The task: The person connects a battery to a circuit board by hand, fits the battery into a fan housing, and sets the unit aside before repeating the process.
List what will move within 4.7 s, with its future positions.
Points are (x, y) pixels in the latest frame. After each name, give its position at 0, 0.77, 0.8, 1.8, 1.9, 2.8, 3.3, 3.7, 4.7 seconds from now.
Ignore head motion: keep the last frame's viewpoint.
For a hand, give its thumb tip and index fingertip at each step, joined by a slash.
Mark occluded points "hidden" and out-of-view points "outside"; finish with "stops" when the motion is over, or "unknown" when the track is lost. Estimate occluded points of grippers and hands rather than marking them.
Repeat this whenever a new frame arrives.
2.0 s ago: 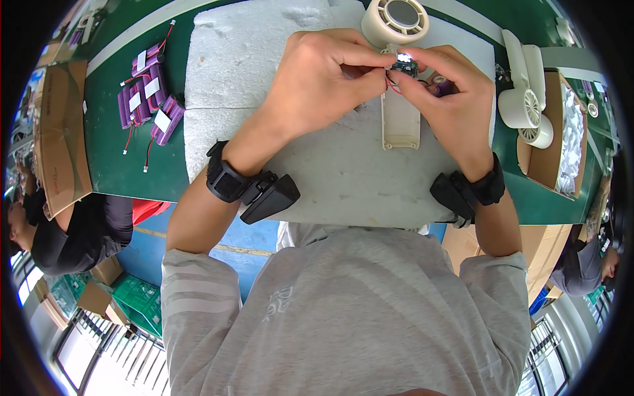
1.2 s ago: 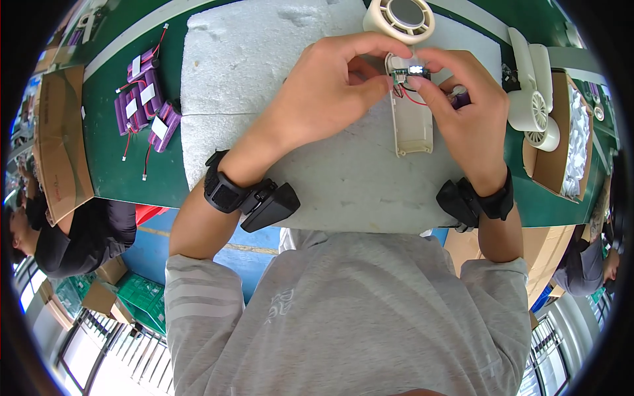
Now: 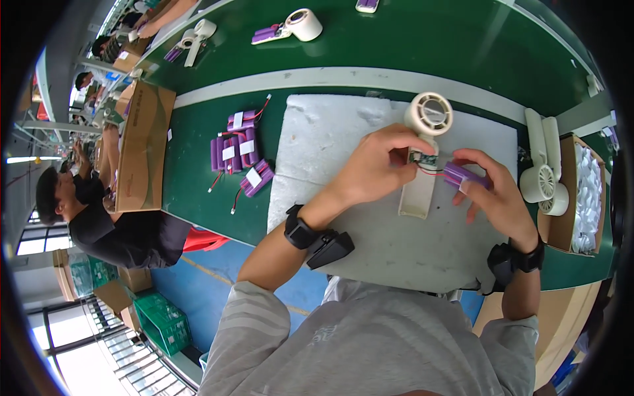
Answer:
purple battery pack: (465, 178) (459, 177) (458, 178) (449, 181) (450, 180) (453, 184) (444, 209) (426, 219) (416, 193)
left hand: (410, 169)/(434, 154) (409, 165)/(427, 151) (410, 165)/(428, 152) (414, 164)/(434, 148) (416, 164)/(434, 147) (418, 164)/(434, 148) (422, 166)/(434, 150) stops
right hand: (462, 194)/(457, 163) (465, 184)/(466, 179) (465, 185)/(466, 180) (471, 182)/(472, 179) (473, 180)/(474, 175) (457, 188)/(448, 151) (466, 246)/(442, 170) (445, 242)/(434, 187) (433, 218)/(433, 187)

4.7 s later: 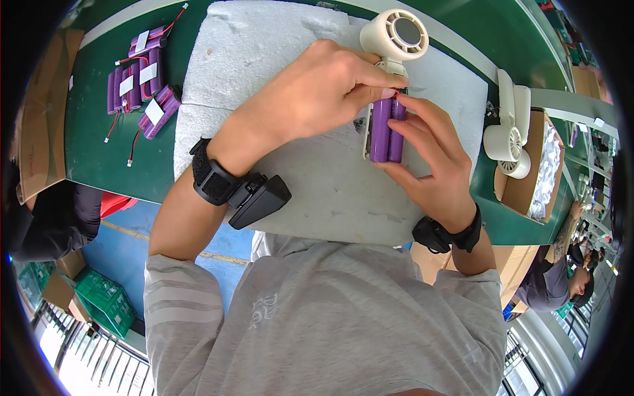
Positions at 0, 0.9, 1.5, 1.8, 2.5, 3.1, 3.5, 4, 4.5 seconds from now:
cream fan housing: (390, 79) (391, 79) (393, 81) (383, 65) outside outside outside hidden hidden
purple battery pack: (387, 129) (386, 122) (391, 133) (386, 122) outside outside outside hidden hidden
small green circuit board: (398, 89) (389, 86) (387, 91) (382, 76) hidden hidden hidden hidden hidden
cream fan housing: hidden hidden hidden hidden hidden outside (390, 78) (392, 95) (392, 95)
purple battery pack: (147, 41) (147, 41) (147, 41) (147, 41) (141, 43) (199, 51) (283, 75) (428, 155) (424, 135)
small green circuit board: hidden hidden hidden hidden hidden hidden (373, 82) (370, 94) (367, 107)
left hand: (384, 94)/(404, 80) (377, 117)/(394, 84) (374, 117)/(394, 84) (375, 95)/(395, 54) (198, 18)/(193, 7) outside outside (426, 107)/(425, 81) (370, 130)/(376, 108)
right hand: (385, 160)/(392, 123) (381, 152)/(396, 100) (379, 160)/(386, 109) (382, 130)/(385, 82) outside outside (394, 151)/(384, 146) (402, 124)/(412, 89) (391, 122)/(395, 104)

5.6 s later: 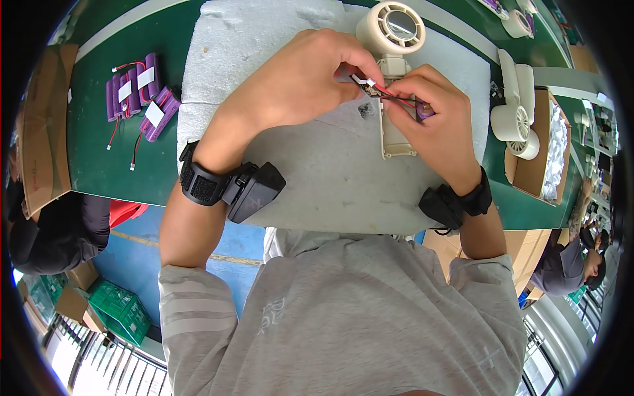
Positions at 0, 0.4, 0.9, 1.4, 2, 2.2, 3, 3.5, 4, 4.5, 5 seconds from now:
purple battery pack: (424, 111) (423, 114) (423, 110) (437, 111) (430, 112) (430, 112) (431, 109) (432, 100) stops
small green circuit board: (364, 84) (373, 89) (378, 73) (370, 77) (369, 72) (371, 71) (387, 67) (397, 72) stops
left hand: (361, 90)/(379, 82) (362, 92)/(380, 86) (371, 97)/(391, 76) (355, 97)/(381, 81) (367, 94)/(376, 75) (367, 91)/(382, 69) (364, 82)/(390, 57) (377, 84)/(393, 60) (368, 80)/(385, 63) (372, 83)/(389, 68) (380, 90)/(394, 67)
right hand: (389, 102)/(393, 93) (387, 105)/(390, 97) (387, 103)/(388, 94) (394, 103)/(393, 95) (387, 102)/(389, 97) (387, 100)/(389, 96) (395, 95)/(395, 89) (393, 86)/(406, 61) (394, 86)/(401, 54) stops

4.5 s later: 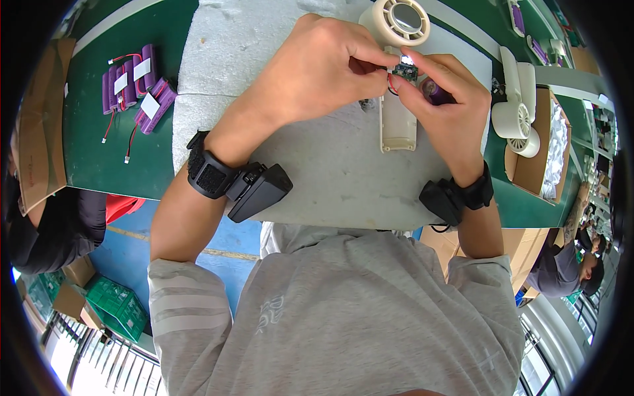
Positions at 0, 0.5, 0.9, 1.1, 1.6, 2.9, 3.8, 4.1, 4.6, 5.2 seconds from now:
purple battery pack: (436, 91) (436, 88) (437, 86) (439, 83) (441, 85) (437, 125) (420, 104) (422, 105) (421, 104) (429, 108)
small green circuit board: (404, 69) (402, 67) (398, 60) (397, 61) (393, 67) (392, 73) (388, 75) (383, 75) (385, 79) (390, 75)
left hand: (373, 75)/(391, 61) (381, 82)/(396, 59) (377, 79)/(390, 49) (373, 77)/(377, 52) (374, 78)/(381, 58) (376, 79)/(400, 69) (372, 86)/(396, 71) (365, 86)/(390, 68) (366, 85)/(390, 70) (372, 84)/(397, 66)
right hand: (398, 82)/(404, 47) (397, 78)/(403, 50) (403, 69)/(410, 55) (406, 69)/(411, 58) (402, 72)/(404, 54) (417, 137)/(412, 81) (434, 124)/(442, 121) (436, 120)/(445, 121) (441, 117)/(445, 111) (425, 112)/(431, 73)

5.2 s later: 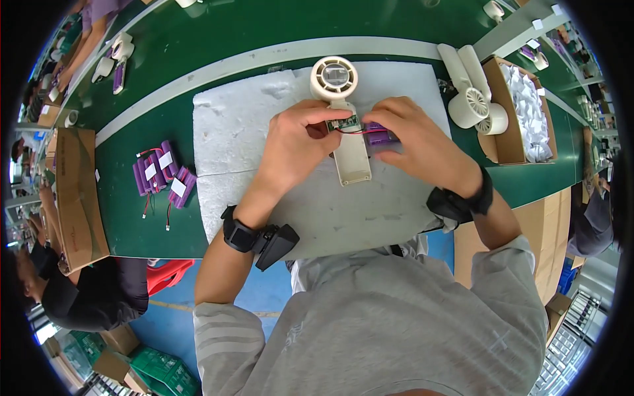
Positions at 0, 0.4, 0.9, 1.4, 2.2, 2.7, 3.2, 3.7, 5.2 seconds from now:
cream fan housing: (344, 119) (344, 119) (344, 119) (344, 119) (341, 117) (342, 116) (342, 118) (343, 114) (206, 19)
purple battery pack: (381, 136) (397, 169) (401, 166) (364, 181) (362, 165) (361, 161) (360, 162) (360, 156) (215, 18)
left hand: (333, 135)/(346, 114) (338, 138)/(347, 115) (342, 141)/(350, 115) (334, 141)/(350, 117) (336, 135)/(352, 114) (336, 135)/(353, 116) (334, 136)/(348, 116) (345, 153)/(348, 118) (310, 91)/(312, 89)
right hand: (382, 140)/(370, 108) (392, 174)/(356, 130) (403, 202)/(365, 125) (363, 208)/(345, 149) (361, 189)/(351, 151) (362, 186)/(357, 149) (364, 183)/(365, 149) (358, 181)/(353, 126) outside

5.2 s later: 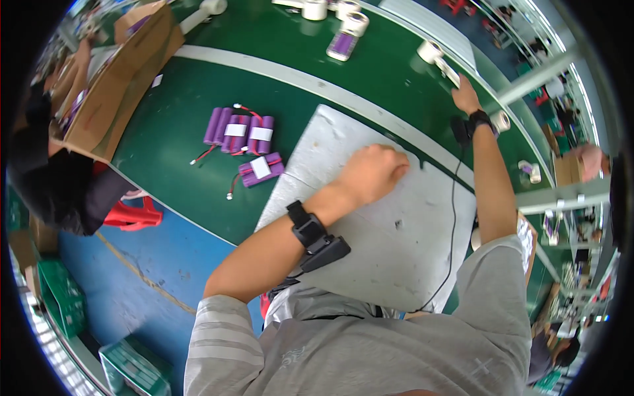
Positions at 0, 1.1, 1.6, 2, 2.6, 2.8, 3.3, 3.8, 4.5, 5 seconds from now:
cream fan housing: (440, 62) (403, 207) (415, 209) stops
purple battery pack: (262, 168) (262, 168) (446, 217) (414, 221) (416, 233) (414, 234) (411, 234) (434, 231) (431, 240) (416, 245)
small green circuit board: hidden (388, 221) (388, 221) (400, 210) (400, 217) (399, 213) (406, 212) (402, 212) (407, 207) (409, 209)
left hand: (401, 169)/(402, 168) (230, 172)/(231, 156) (412, 236)/(422, 213) (398, 227)/(404, 206) (391, 229)/(407, 215) (389, 215)/(408, 213) (397, 220)/(413, 216) (398, 221)/(410, 219) (413, 219)/(415, 216) (414, 220)/(417, 216)
right hand: (452, 86)/(458, 72) (401, 262)/(410, 250) (430, 222)/(438, 210) (410, 220)/(417, 210) (408, 224)/(414, 218) (408, 225)/(416, 218) (409, 226)/(417, 219) (427, 222)/(431, 220) (416, 225)/(420, 227) (415, 227)/(413, 222)

